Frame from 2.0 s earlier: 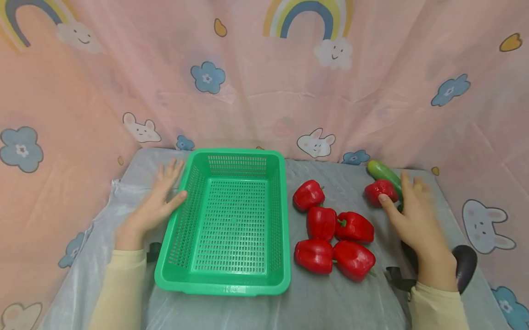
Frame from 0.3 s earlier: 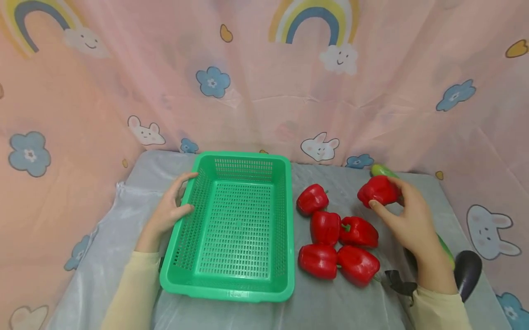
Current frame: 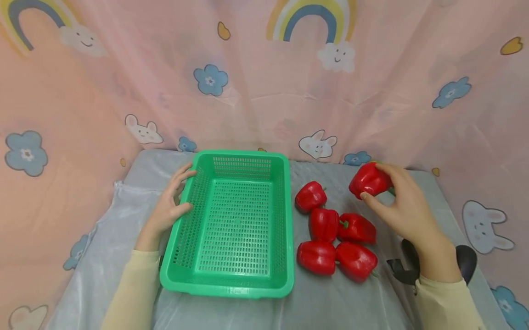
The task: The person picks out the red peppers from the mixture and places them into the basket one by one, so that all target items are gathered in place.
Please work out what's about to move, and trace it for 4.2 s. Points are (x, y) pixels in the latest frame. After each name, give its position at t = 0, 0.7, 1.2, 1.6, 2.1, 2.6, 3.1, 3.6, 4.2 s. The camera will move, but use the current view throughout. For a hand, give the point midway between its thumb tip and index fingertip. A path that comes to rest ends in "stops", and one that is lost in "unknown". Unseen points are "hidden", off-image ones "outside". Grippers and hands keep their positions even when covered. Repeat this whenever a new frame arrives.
red bell pepper: (369, 182) (317, 156) (291, 147) (266, 149) (242, 151) (227, 156) (222, 165) (220, 169) (218, 180)
right hand: (374, 183) (321, 159) (295, 150) (272, 151) (248, 151) (235, 156) (227, 165) (224, 171) (222, 182)

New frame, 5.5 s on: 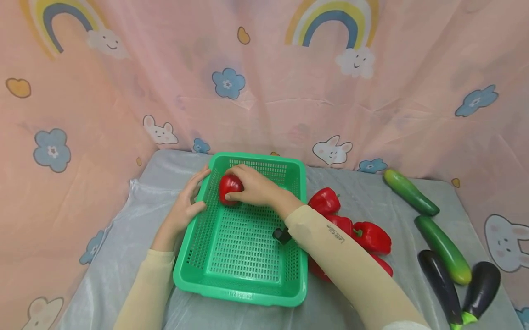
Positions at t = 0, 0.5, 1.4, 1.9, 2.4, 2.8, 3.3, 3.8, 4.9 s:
right hand: (234, 186) (234, 177) (244, 172) (266, 169) (312, 168) (327, 170) (331, 173) (328, 189) (323, 195)

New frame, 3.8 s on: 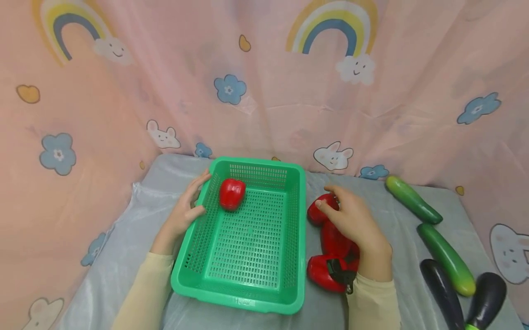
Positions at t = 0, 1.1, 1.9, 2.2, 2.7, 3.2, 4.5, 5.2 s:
red bell pepper: (322, 208) (320, 203) (322, 198) (326, 193) (330, 186) (302, 189) (236, 202) (226, 213)
right hand: (328, 194) (322, 200) (326, 197) (329, 192) (330, 186) (303, 192) (242, 206) (233, 217)

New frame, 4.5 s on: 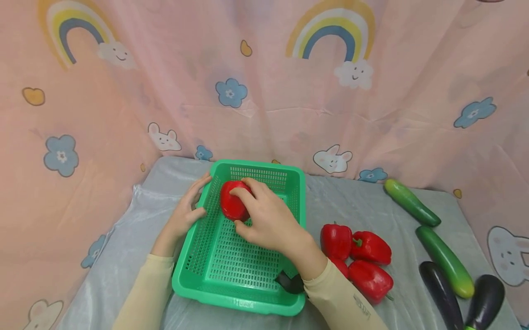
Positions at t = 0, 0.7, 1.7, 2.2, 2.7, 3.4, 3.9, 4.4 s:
red bell pepper: (237, 203) (228, 214) (222, 227) stops
right hand: (243, 207) (234, 219) (229, 231) (228, 231) (228, 229) stops

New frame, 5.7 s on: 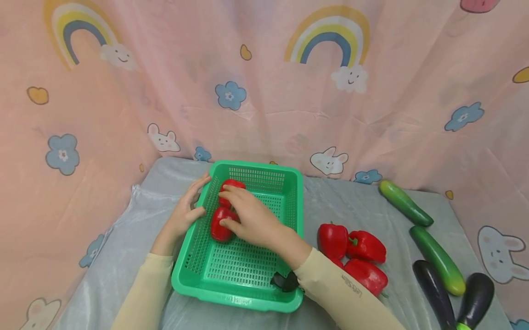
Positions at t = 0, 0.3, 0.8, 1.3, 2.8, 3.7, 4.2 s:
right hand: (229, 208) (230, 208) (235, 212) (253, 210) (319, 216) (334, 225) (334, 232)

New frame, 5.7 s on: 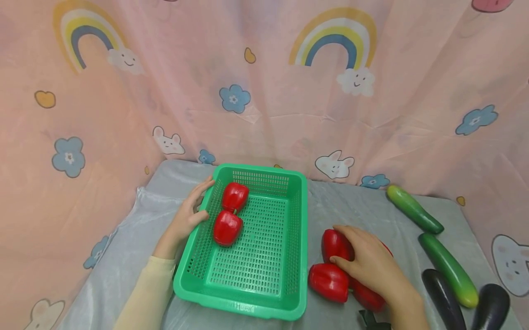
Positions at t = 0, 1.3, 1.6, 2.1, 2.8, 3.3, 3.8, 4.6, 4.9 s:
red bell pepper: (337, 247) (336, 244) (336, 244) (335, 242) (333, 236) (334, 229) (327, 222) (305, 205) (296, 205)
right hand: (338, 243) (336, 244) (336, 245) (336, 241) (336, 235) (336, 230) (330, 220) (308, 203) (299, 203)

